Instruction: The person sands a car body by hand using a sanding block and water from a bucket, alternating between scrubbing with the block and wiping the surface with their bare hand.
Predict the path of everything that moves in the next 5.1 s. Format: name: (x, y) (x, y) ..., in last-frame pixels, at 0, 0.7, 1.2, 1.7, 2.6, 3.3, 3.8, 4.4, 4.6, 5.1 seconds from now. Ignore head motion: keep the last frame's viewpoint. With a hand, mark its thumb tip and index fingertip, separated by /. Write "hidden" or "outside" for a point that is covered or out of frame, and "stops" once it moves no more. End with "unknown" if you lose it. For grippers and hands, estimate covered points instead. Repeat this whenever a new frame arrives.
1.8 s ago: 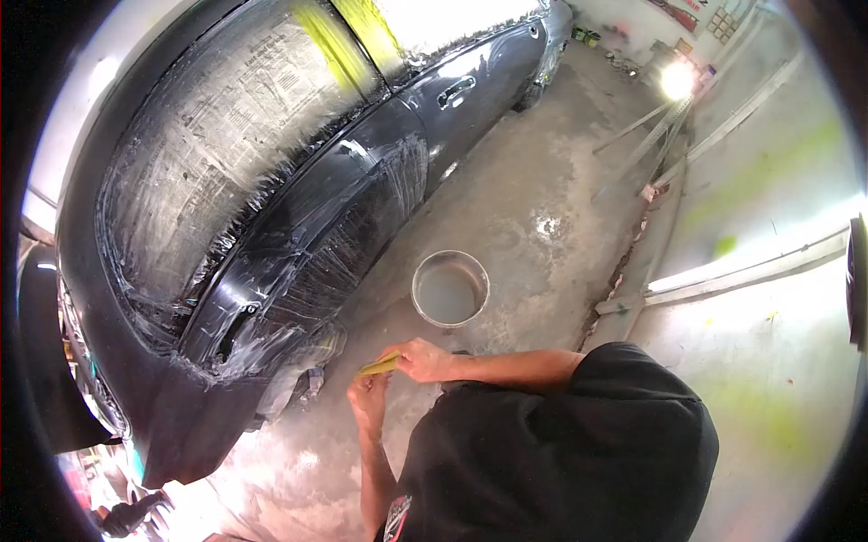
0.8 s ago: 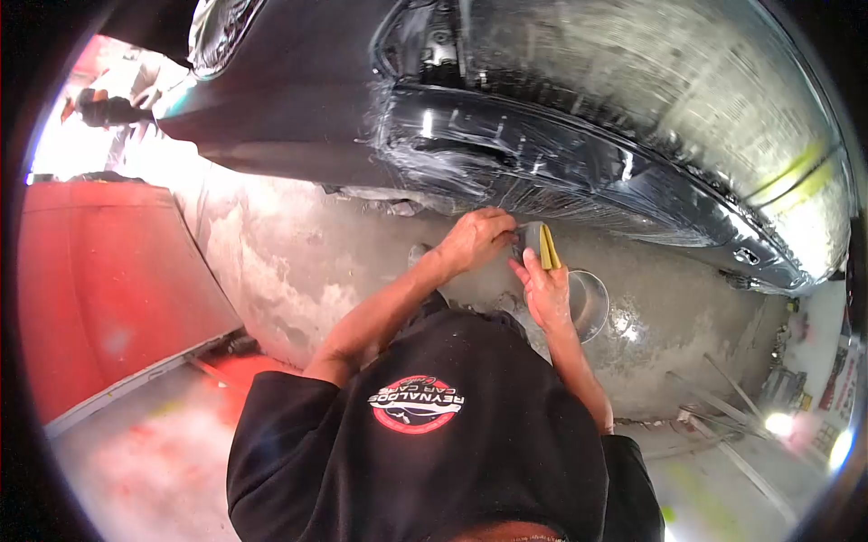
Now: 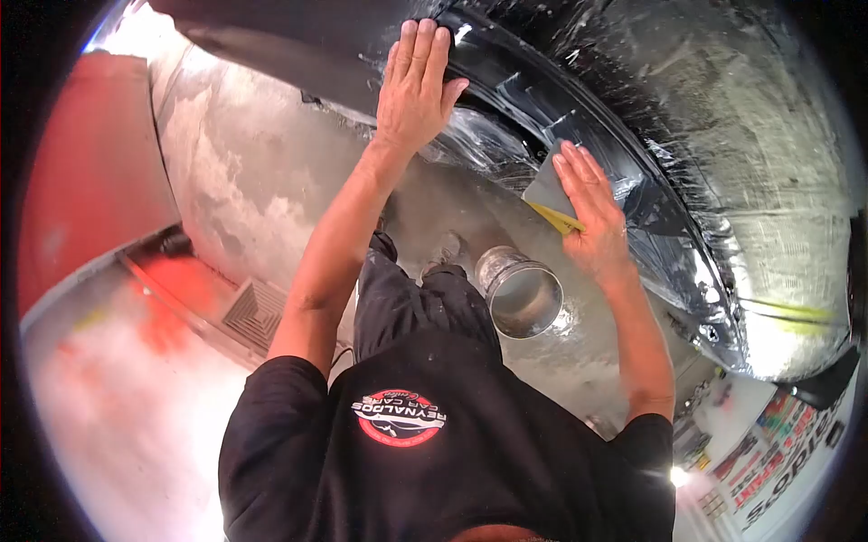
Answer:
folded gray and yellow sandpaper: (556, 196) (508, 115) (479, 86) (444, 80) (414, 108) (457, 75) (416, 115) (465, 117) (412, 114) (426, 92)
left hand: (469, 79)/(442, 30) (392, 238)/(381, 210) (357, 272)/(343, 251) (354, 277)/(341, 258) unknown
right hand: (565, 209)/(557, 155) (528, 124)/(506, 88) (495, 87)/(468, 54) (461, 83)/(428, 54) (432, 96)/(401, 85) (458, 72)/(422, 59) (429, 109)/(405, 92) (479, 108)/(447, 92) (421, 118)/(404, 88) (433, 93)/(408, 72)

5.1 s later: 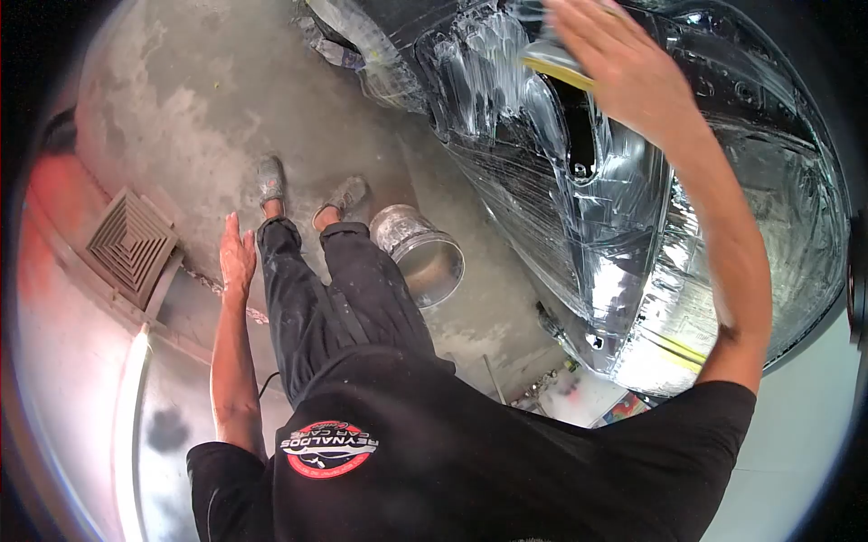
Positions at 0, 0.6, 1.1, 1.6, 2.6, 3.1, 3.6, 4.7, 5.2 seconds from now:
folded gray and yellow sandpaper: (564, 54) (623, 91) (621, 75) (614, 74) (625, 128) (620, 79) (778, 140) (778, 91) (797, 115)
left hand: (247, 232)/(232, 212) (247, 227)/(233, 207) (246, 217)/(233, 195) (290, 165)/(274, 136) (323, 145)/(310, 104) (414, 102)/(403, 49) (346, 157)/(333, 119) (291, 146)/(286, 117) (282, 146)/(279, 114)
right hand: (574, 62)/(561, 18) (639, 106)/(633, 59) (634, 104)/(641, 44) (629, 105)/(640, 44) (618, 147)/(654, 99) (629, 107)/(652, 68) (769, 138)/(775, 115) (759, 66)/(762, 85) (771, 79)/(775, 101)

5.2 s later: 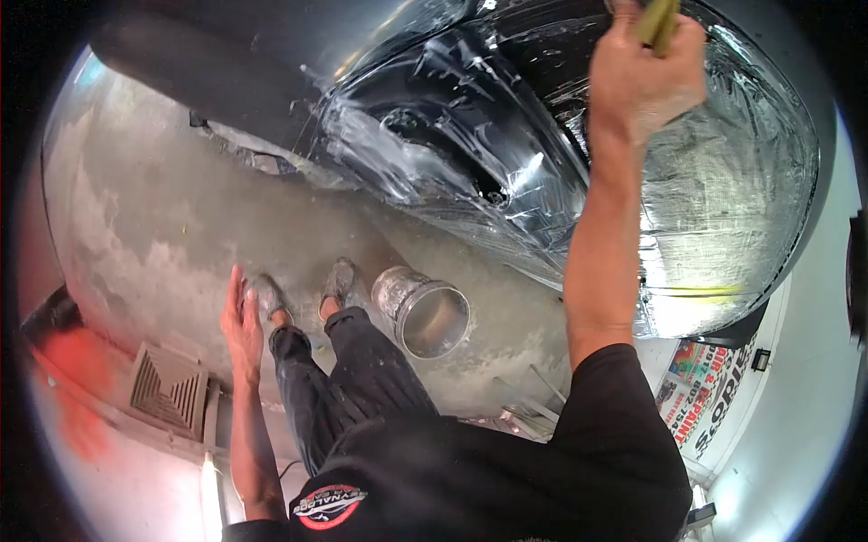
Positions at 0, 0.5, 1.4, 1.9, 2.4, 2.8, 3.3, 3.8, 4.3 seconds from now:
folded gray and yellow sandpaper: (654, 19) (641, 29) (509, 28) (491, 44) (584, 157) (596, 238) (568, 224) (508, 159) (461, 115)
left hand: (249, 291)/(236, 266) (253, 291)/(238, 266) (258, 291)/(244, 269) (259, 292)/(244, 268) (446, 136)/(479, 81) (472, 91)/(506, 74) (448, 77)/(501, 60) (331, 227)/(354, 192) (294, 296)/(301, 262)
right hand: outside/(619, 22) (615, 6)/(631, 20) (513, 13)/(536, 20) (487, 51)/(509, 37) (579, 156)/(575, 122) (583, 231)/(600, 204) (574, 220)/(588, 194) (529, 176)/(541, 127) (481, 120)/(487, 71)

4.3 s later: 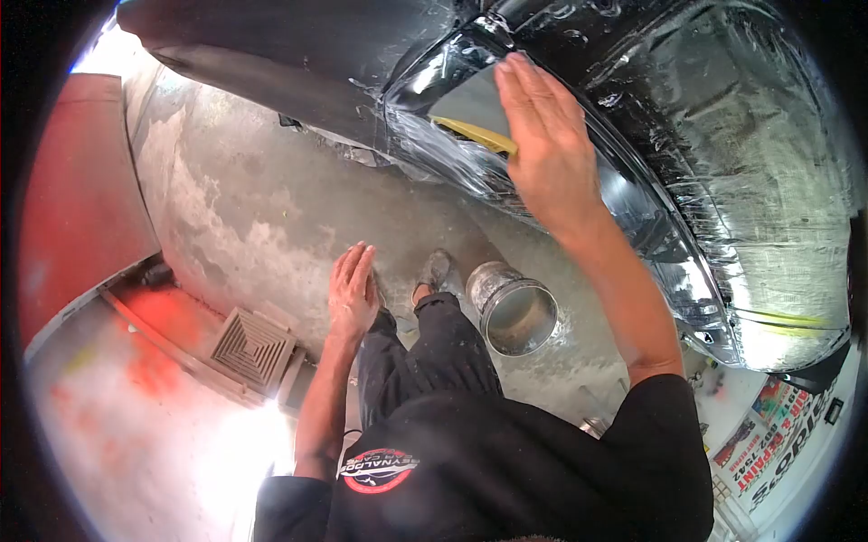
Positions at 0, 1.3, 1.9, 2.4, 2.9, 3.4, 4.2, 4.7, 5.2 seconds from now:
folded gray and yellow sandpaper: (481, 111) (468, 119) (588, 201) (662, 277) (664, 323) (683, 264) (684, 262) (716, 305) (708, 292)
left hand: (364, 277)/(371, 247) (370, 273)/(377, 251) (368, 240)/(379, 211) (578, 201)/(618, 186) (659, 261)/(686, 256) (605, 202)/(640, 197) (602, 201)/(638, 199) (602, 201)/(640, 202) (605, 203)/(640, 207)
right hand: (503, 114)/(499, 65) (500, 126)/(478, 80) (610, 210)/(604, 177) (655, 285)/(682, 271) (665, 321)/(667, 314) (679, 235)/(684, 247) (678, 237)/(673, 254) (713, 291)/(705, 301) (704, 279)/(698, 290)

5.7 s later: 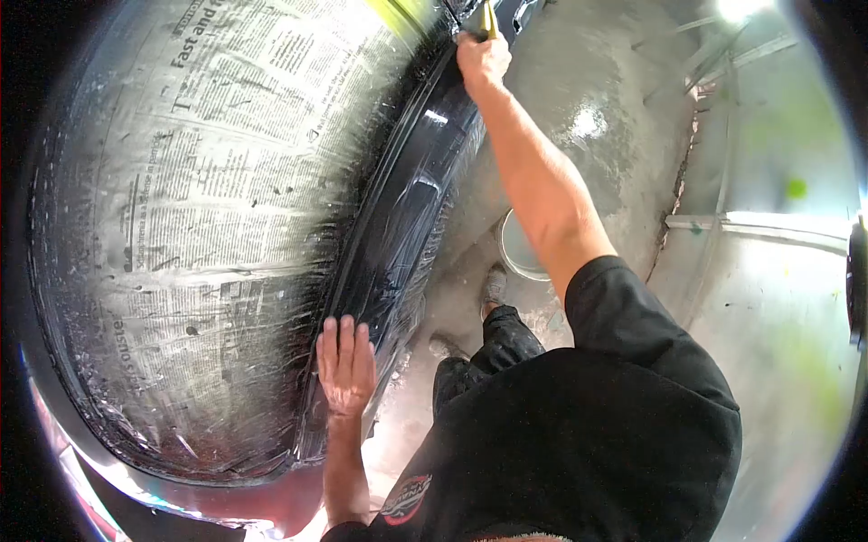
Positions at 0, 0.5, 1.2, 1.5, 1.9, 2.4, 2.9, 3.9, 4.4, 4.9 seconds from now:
folded gray and yellow sandpaper: (483, 22) (488, 19) (511, 49) (542, 181) (565, 221) (542, 212) (495, 278) (407, 261) (371, 376) (390, 357)
left hand: (363, 345)/(358, 326) (371, 311)/(363, 285) (374, 308)/(362, 278) (425, 226)/(406, 185) (484, 115)/(471, 70) (443, 211)/(444, 157) (391, 299)/(399, 269) (385, 261)/(399, 237) (384, 273)/(387, 247) (381, 303)/(379, 274)
right hand: (458, 33)/(485, 35) (466, 31)/(486, 29) (486, 49)/(497, 50) (537, 183)/(537, 180) (560, 224)/(557, 214) (541, 222)/(538, 204) (492, 289)/(492, 267) (398, 274)/(424, 250) (366, 386)/(379, 359) (380, 373)/(384, 354)

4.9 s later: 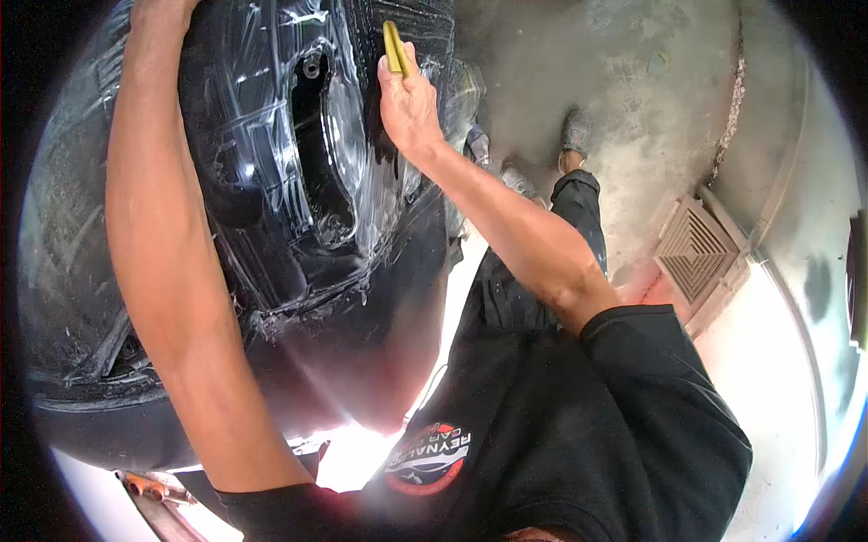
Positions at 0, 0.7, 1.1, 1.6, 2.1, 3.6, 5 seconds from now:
folded gray and yellow sandpaper: (395, 49) (394, 152) (401, 175) (432, 92) (439, 65) (378, 203) (396, 46)
right hand: (380, 79)/(388, 60) (389, 174)/(403, 134) (392, 192)/(412, 158) (424, 107)/(429, 93) (430, 75)/(436, 64) (380, 241)/(377, 197) (388, 82)/(409, 48)

